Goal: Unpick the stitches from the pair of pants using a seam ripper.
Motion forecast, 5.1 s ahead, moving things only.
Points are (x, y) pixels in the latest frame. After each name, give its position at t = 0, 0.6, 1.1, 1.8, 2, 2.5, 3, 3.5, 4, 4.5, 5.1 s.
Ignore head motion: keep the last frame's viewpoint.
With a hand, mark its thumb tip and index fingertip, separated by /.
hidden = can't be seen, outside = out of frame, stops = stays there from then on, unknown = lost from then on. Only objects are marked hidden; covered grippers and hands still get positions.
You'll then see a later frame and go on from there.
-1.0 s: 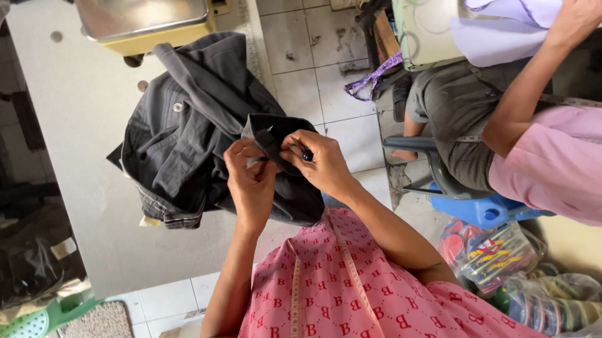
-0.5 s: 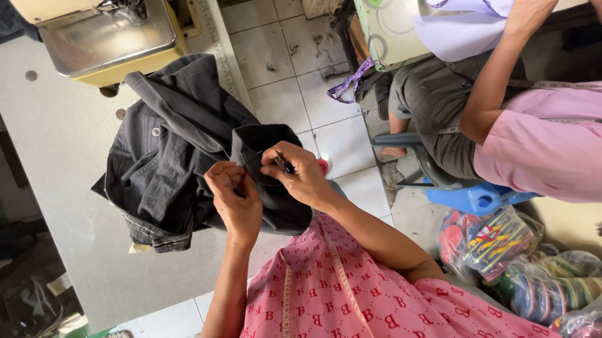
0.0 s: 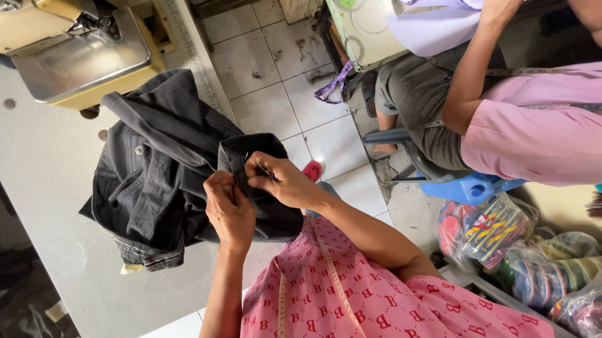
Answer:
dark gray pants: (183, 169) (180, 164) (174, 171) (176, 178) (176, 179) (174, 183) stops
small dark seam ripper: (266, 172) (281, 186) (297, 136) (286, 134) (278, 149) (259, 185) (257, 182) (265, 178) (262, 180) (262, 180) (275, 165)
left hand: (231, 185)/(228, 177) (235, 190)/(232, 193) (227, 186)/(227, 186) (241, 185)/(237, 171) (239, 186)/(234, 172) (239, 185)/(232, 168) (242, 185)/(234, 168) (249, 185)/(239, 168) (242, 182)/(234, 164) (243, 183)/(234, 165) (250, 184)/(241, 168)
right hand: (247, 180)/(248, 179) (268, 206)/(269, 178) (275, 146)/(274, 142) (262, 141)/(263, 129) (263, 160)/(267, 157) (253, 190)/(256, 184) (254, 186)/(257, 179) (257, 183)/(264, 182) (255, 184)/(260, 177) (260, 184)/(260, 176) (265, 169)/(270, 175)

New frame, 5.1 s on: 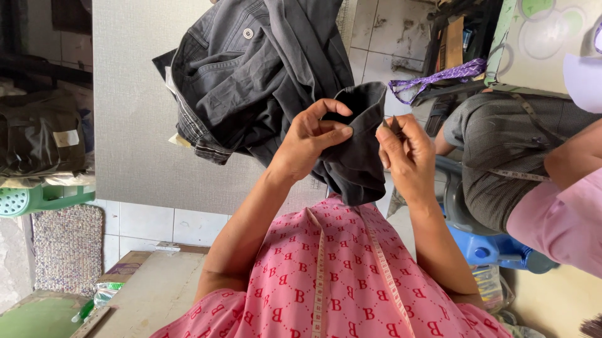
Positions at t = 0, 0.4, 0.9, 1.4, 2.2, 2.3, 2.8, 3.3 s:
dark gray pants: (271, 86) (271, 88) (269, 88) (273, 87) (282, 85) (283, 85) (279, 82) (274, 78)
small dark seam ripper: (394, 130) (388, 150) (416, 133) (387, 149) (404, 124) (390, 118) (350, 153) (381, 132)
left hand: (347, 133)/(346, 112) (346, 131)/(346, 111) (344, 132)/(341, 112) (351, 135)/(348, 116) (359, 153)/(352, 121) (361, 158)/(357, 122) (303, 69)/(324, 69) (330, 98)/(327, 80)
right hand: (381, 127)/(380, 136) (362, 133)/(370, 128) (398, 111)/(406, 120) (362, 133)/(372, 136) (390, 110)/(383, 92) (377, 124)/(379, 108) (346, 146)/(348, 145) (355, 122)/(361, 103)

